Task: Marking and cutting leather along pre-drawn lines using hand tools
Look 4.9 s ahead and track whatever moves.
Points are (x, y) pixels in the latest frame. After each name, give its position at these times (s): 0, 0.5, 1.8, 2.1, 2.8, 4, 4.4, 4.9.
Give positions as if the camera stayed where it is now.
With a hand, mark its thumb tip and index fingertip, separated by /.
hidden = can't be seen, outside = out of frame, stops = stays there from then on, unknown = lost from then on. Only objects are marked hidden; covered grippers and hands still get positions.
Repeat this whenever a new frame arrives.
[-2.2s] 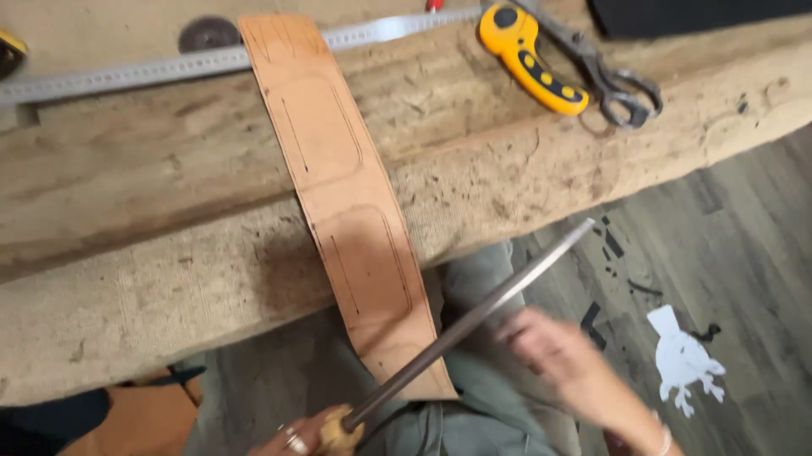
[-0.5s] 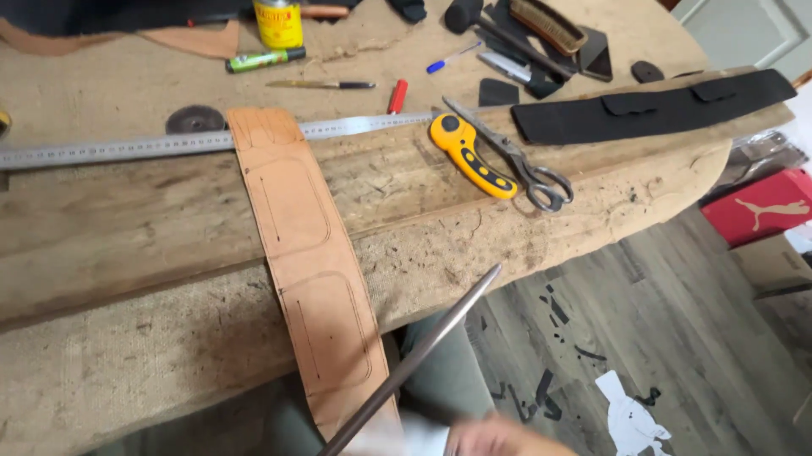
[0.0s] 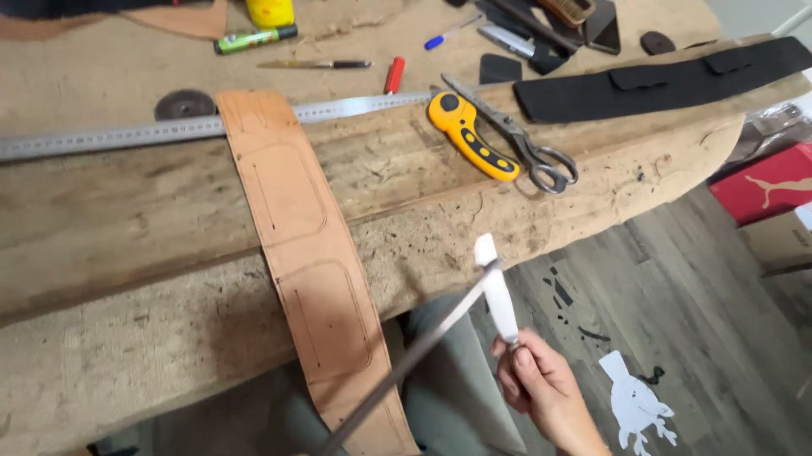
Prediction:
tan stitched leather strip: (308, 263) (308, 263) (308, 263) (308, 263) (328, 282) (318, 301) stops
honing steel with cream handle: hidden (321, 356) (36, 280) stops
thin metal knife: (500, 301) (563, 314) (471, 331) (476, 326) hidden (389, 337) (384, 332) (394, 347)
right hand: (512, 354)/(487, 364) (549, 366)/(528, 383) (463, 361)/(447, 359) (466, 353)/(446, 357) (434, 380)/(415, 383) (367, 383)/(381, 344) (373, 383)/(369, 331) (373, 383)/(363, 336)

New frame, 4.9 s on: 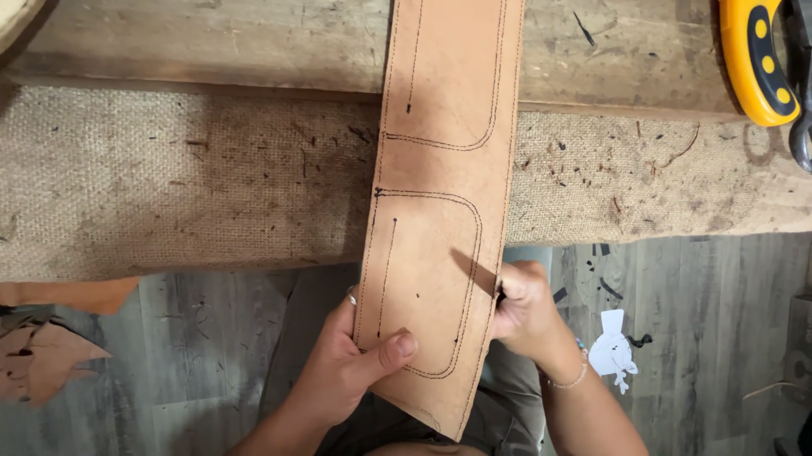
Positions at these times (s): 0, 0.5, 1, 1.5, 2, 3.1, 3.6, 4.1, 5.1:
tan stitched leather strip: (440, 215) (441, 219) (441, 220) (432, 217) (439, 217) (436, 217) (436, 217) (425, 199) (433, 197)
thin metal knife: (500, 290) (501, 289) (502, 297) (502, 282) (500, 297) (499, 292) (499, 304) (487, 338) (498, 267)
left hand: (409, 339)/(405, 293) (412, 340)/(408, 294) (418, 340)/(413, 298) (416, 332)/(411, 294) (416, 333)/(411, 297) (420, 331)/(415, 291) (421, 329)/(412, 288) (415, 311)/(406, 269) (405, 323)/(411, 315)
right hand: (463, 324)/(457, 256) (475, 339)/(457, 258) (470, 323)/(464, 269) (501, 382)/(502, 294) (506, 384)/(455, 262) (505, 378)/(462, 255) (507, 381)/(460, 270) (510, 375)/(460, 327) (479, 363)/(461, 247)

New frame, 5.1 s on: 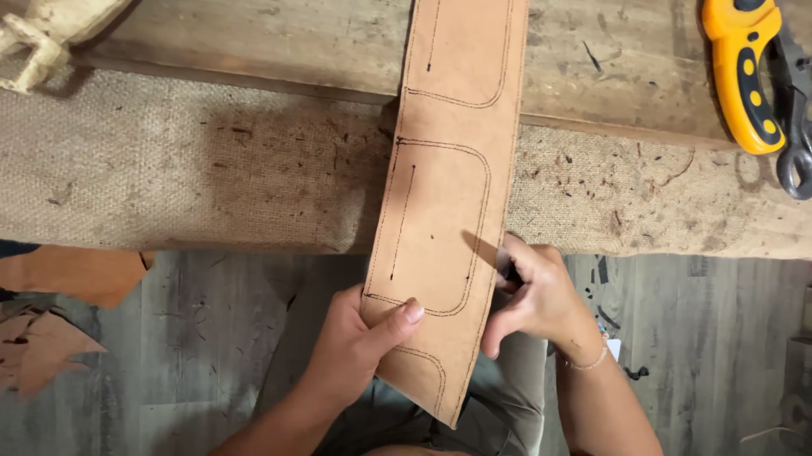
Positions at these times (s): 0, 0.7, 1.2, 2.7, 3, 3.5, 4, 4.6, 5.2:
thin metal knife: (506, 265) (499, 269) (498, 277) (498, 293) (491, 316) (520, 270) (544, 274) (563, 292) (493, 274)
left hand: (418, 309)/(423, 304) (420, 307)/(425, 313) (424, 307)/(412, 322) (430, 300)/(435, 297) (430, 294)/(421, 310) (434, 291)/(432, 305) (439, 293)/(445, 279) (424, 309)/(437, 308) (417, 299)/(431, 282)
right hand: (485, 354)/(472, 245) (498, 350)/(472, 268) (499, 348)/(461, 263) (502, 346)/(466, 301) (491, 357)/(480, 336) (487, 287)/(515, 277) (500, 278)/(507, 284) (567, 302)/(540, 316) (468, 347)/(487, 274)

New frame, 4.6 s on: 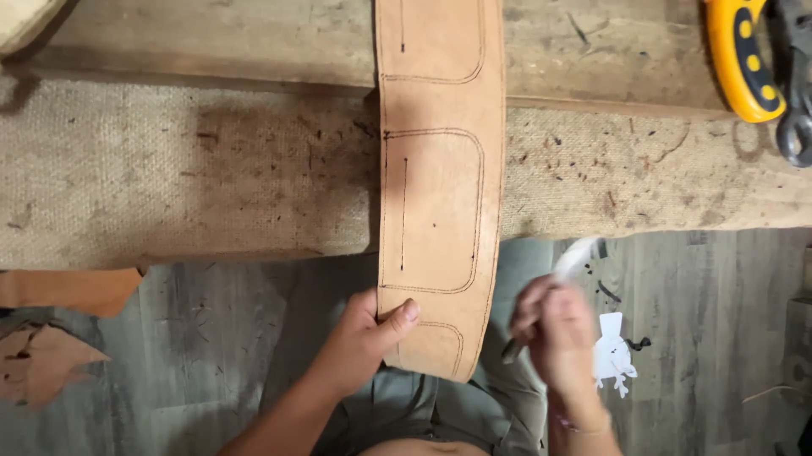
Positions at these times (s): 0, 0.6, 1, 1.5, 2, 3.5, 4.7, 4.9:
tan stitched leather strip: (440, 190) (437, 194) (435, 195) (430, 198) (433, 202) (429, 203) (432, 218) (433, 221)
thin metal knife: (558, 281) (486, 265) (490, 263) (483, 278) (482, 268) (480, 286) (497, 252) (493, 258)
left hand: (416, 306)/(430, 304) (407, 297)/(422, 277) (407, 294)/(423, 273) (403, 295)/(414, 285) (403, 299)/(415, 284) (404, 298)/(417, 284) (420, 307)/(428, 287) (421, 305)/(427, 282)
right hand: (562, 291)/(535, 307) (464, 340)/(480, 266) (499, 347)/(459, 241) (485, 346)/(447, 257) (485, 347)/(444, 250) (483, 339)/(460, 302) (506, 347)/(473, 208) (487, 303)/(462, 223)

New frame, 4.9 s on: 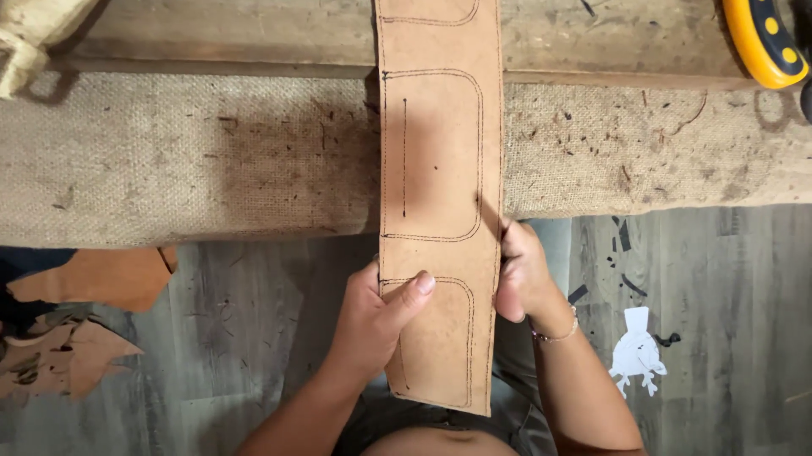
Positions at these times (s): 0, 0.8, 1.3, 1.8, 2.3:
thin metal knife: (504, 236) (498, 239) (498, 243) (498, 248) (497, 257)
right hand: (498, 279)/(472, 203) (506, 300)/(465, 212) (511, 298)/(467, 273) (518, 301)/(463, 234) (513, 326)/(457, 238)

